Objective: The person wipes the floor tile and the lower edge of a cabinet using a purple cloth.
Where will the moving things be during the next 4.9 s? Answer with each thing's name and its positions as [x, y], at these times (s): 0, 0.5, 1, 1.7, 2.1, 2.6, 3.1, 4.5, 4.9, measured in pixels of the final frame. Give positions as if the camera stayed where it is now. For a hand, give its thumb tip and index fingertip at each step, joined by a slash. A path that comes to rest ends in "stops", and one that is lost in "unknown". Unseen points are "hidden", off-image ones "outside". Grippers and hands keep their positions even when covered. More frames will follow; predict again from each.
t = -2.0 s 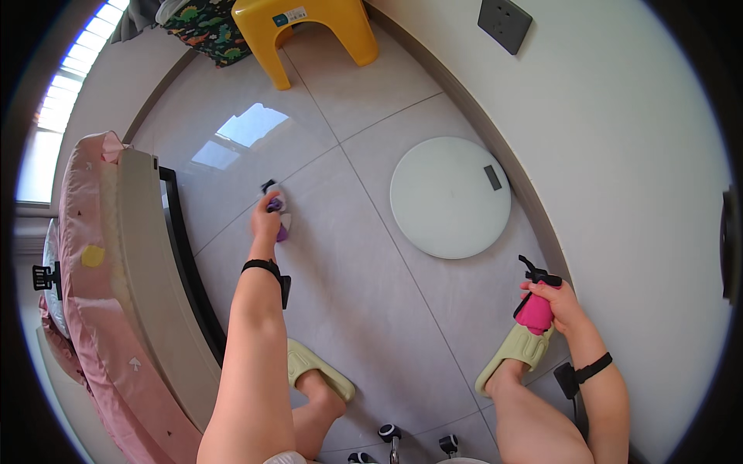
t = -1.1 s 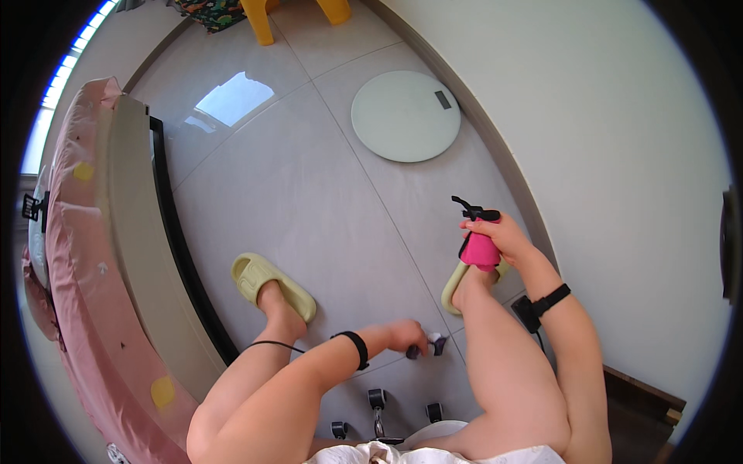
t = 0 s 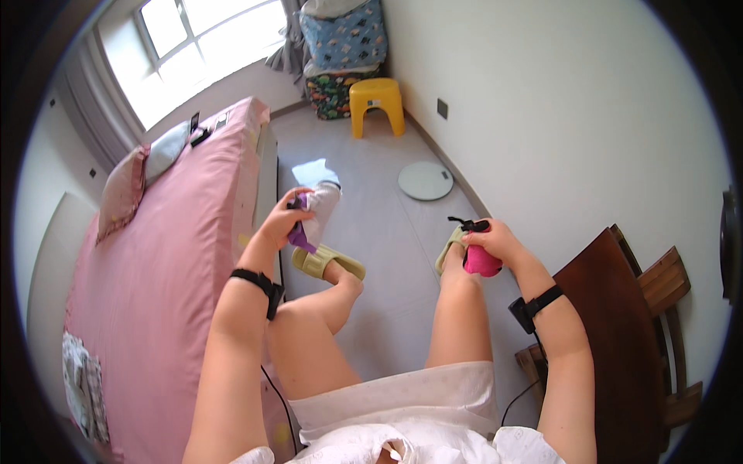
purple and white cloth: [315, 213] [292, 230] [315, 256] [355, 263] [415, 318] [355, 244] [414, 281] [430, 218] [437, 290]
pink bottle with black cap: [482, 253] [497, 250] [471, 271] [471, 279] [464, 273] [474, 282] [474, 282] [479, 297] [480, 293]
left hand: [313, 214]/[312, 191] [293, 229]/[298, 204] [315, 257]/[309, 242] [351, 275]/[354, 263] [399, 319]/[423, 313] [347, 246]/[358, 236] [402, 283]/[420, 277] [422, 226]/[432, 220] [425, 285]/[442, 288]
right hand: [468, 238]/[471, 238] [481, 240]/[486, 236] [458, 268]/[461, 261] [462, 271]/[465, 271] [457, 262]/[461, 264] [468, 270]/[470, 272] [470, 270]/[473, 271] [476, 284]/[479, 287] [476, 281]/[480, 283]

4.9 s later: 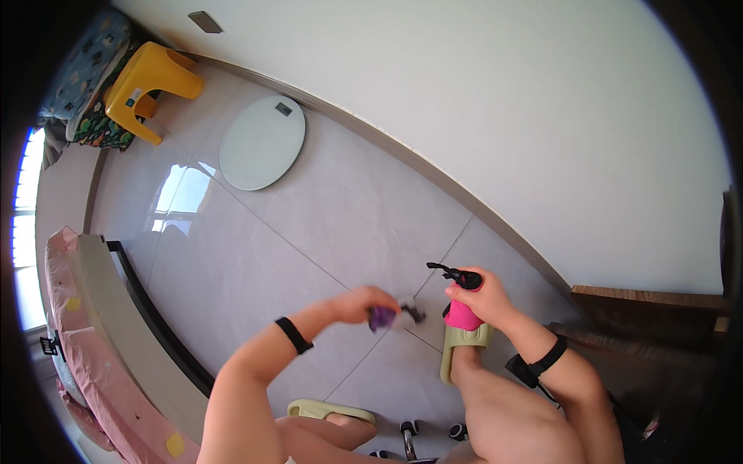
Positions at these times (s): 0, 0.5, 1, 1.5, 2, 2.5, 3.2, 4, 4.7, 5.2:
purple and white cloth: [394, 314] [333, 148] [472, 244] [402, 399] [331, 300] [437, 401] [341, 337] [382, 358] [441, 385] outside
pink bottle with black cap: [463, 307] [485, 331] [497, 335] [489, 340] [474, 342] [464, 346] [460, 342] [453, 343] [458, 350] [510, 438]
left hand: [372, 312]/[398, 310] [330, 165]/[337, 148] [458, 252]/[474, 249] [390, 402]/[402, 407] [317, 316]/[332, 305] [423, 403]/[434, 403] [332, 356]/[344, 344] [367, 376]/[382, 362] [425, 395]/[443, 386] outside
right hand: [449, 291]/[453, 279] [472, 319]/[476, 303] [485, 321]/[490, 303] [473, 333]/[476, 316] [458, 337]/[459, 318] [444, 340]/[445, 321] [439, 337]/[442, 319] [432, 339]/[430, 322] [436, 346]/[436, 331] [486, 438]/[487, 424]

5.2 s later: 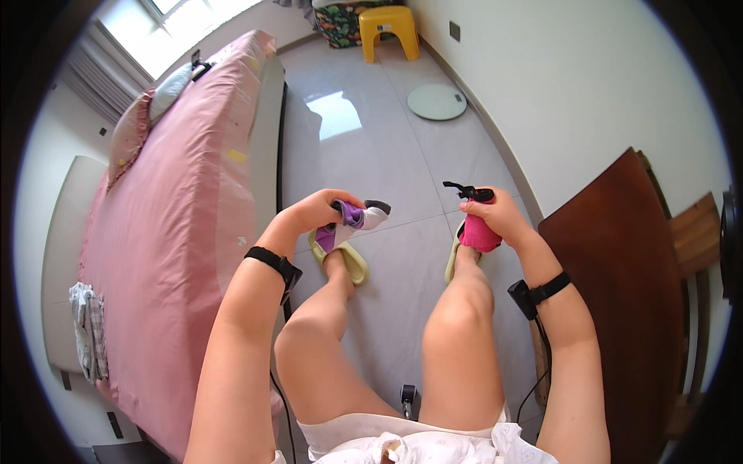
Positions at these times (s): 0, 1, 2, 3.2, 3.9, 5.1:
purple and white cloth: [349, 222] [334, 276] [374, 282] [376, 285] [366, 276] [446, 242]
pink bottle with black cap: [478, 225] [366, 321] [410, 248] [374, 243] [374, 243] [376, 231]
left hand: [338, 223]/[360, 212] [330, 267]/[342, 247] [363, 288]/[375, 284] [361, 293]/[367, 283] [362, 299]/[352, 269] [391, 243]/[379, 228]
right hand: [465, 206]/[468, 205] [338, 305]/[341, 281] [388, 242]/[399, 235] [391, 309]/[387, 289] [367, 283]/[371, 278] [449, 228]/[447, 233]

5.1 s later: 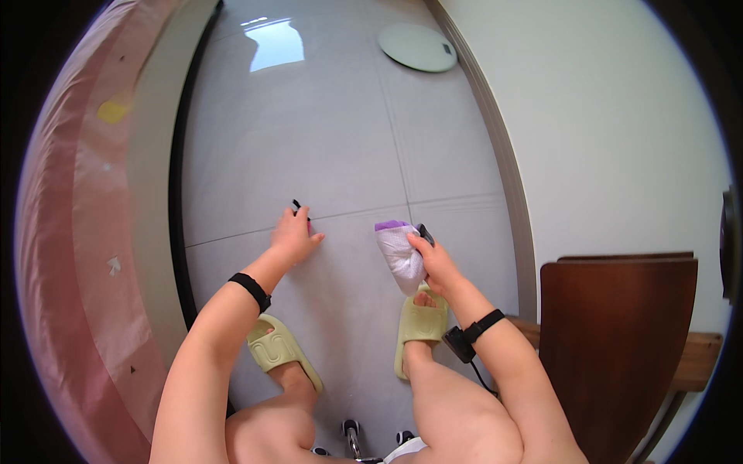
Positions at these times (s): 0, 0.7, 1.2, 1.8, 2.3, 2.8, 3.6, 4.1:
purple and white cloth: [401, 252] [481, 266] [458, 248] [481, 232] [385, 200] [284, 241] [260, 220] [273, 124]
pink bottle with black cap: [301, 217] [292, 248] [297, 250] [307, 252] [255, 265] [216, 303] [221, 304] [228, 308]
left hand: [320, 237]/[305, 212] [296, 258]/[285, 236] [300, 267]/[291, 236] [306, 270]/[301, 239] [256, 278]/[249, 244] [219, 312]/[208, 303] [225, 312]/[203, 305] [234, 320]/[218, 315]
right hand: [409, 235]/[403, 236] [476, 274]/[487, 268] [463, 251]/[473, 242] [484, 234]/[491, 233] [391, 198]/[395, 187] [299, 247]/[290, 236] [276, 226]/[266, 218] [269, 116]/[270, 105]

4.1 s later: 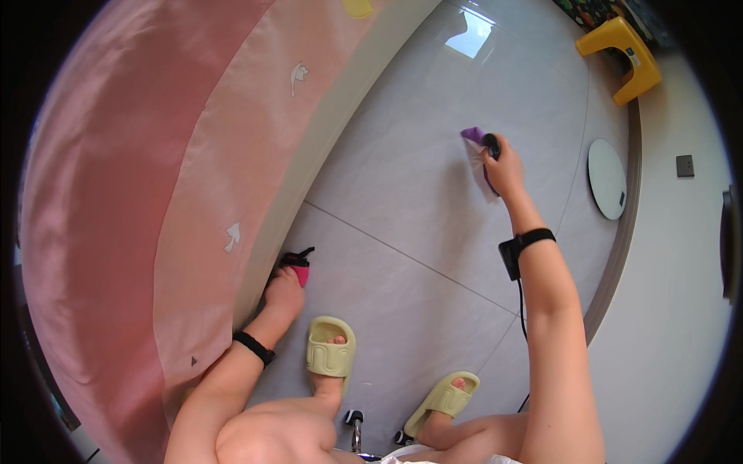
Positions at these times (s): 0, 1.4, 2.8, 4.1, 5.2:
purple and white cloth: [481, 159] [388, 111] [389, 287] [453, 83] [407, 347]
pink bottle with black cap: [296, 271] [304, 273] [304, 257] [347, 196] [344, 199]
left hand: [295, 288]/[281, 271] [301, 289]/[289, 272] [303, 278]/[292, 265] [343, 213]/[331, 197] [342, 209]/[332, 199]
right hand: [484, 149]/[491, 137] [391, 119]/[394, 104] [411, 292]/[389, 284] [454, 87]/[459, 74] [420, 360]/[403, 349]

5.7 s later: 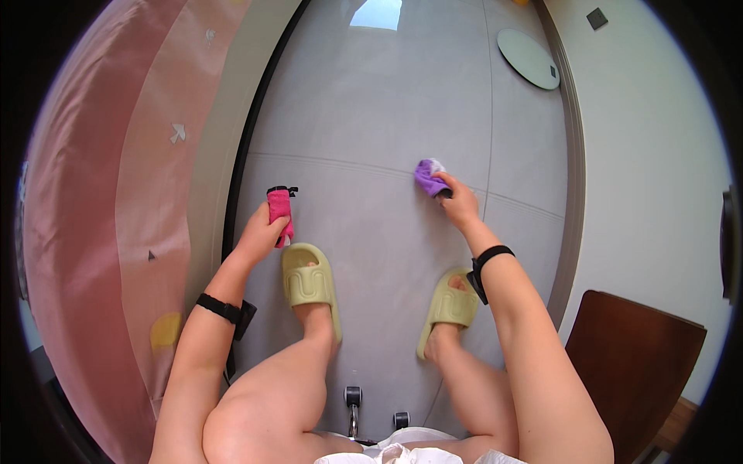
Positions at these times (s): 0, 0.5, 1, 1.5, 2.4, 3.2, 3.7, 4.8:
purple and white cloth: [431, 177] [404, 252] [359, 338] [391, 325] [449, 452] [429, 415] [376, 357] [319, 312]
pink bottle with black cap: [280, 213] [265, 241] [259, 283] [258, 282] [238, 396] [226, 413] [273, 353] [274, 339]
left hand: [286, 216]/[281, 213] [269, 247]/[263, 245] [263, 297]/[250, 286] [259, 296]/[249, 283] [241, 402]/[241, 399] [230, 425]/[222, 408] [270, 367]/[264, 352] [275, 351]/[262, 336]
right hand: [442, 196]/[435, 177] [412, 264]/[398, 251] [377, 341]/[357, 336] [394, 330]/[378, 310] [465, 463]/[463, 438] [439, 419]/[441, 400] [380, 353]/[378, 338] [332, 322]/[312, 318]

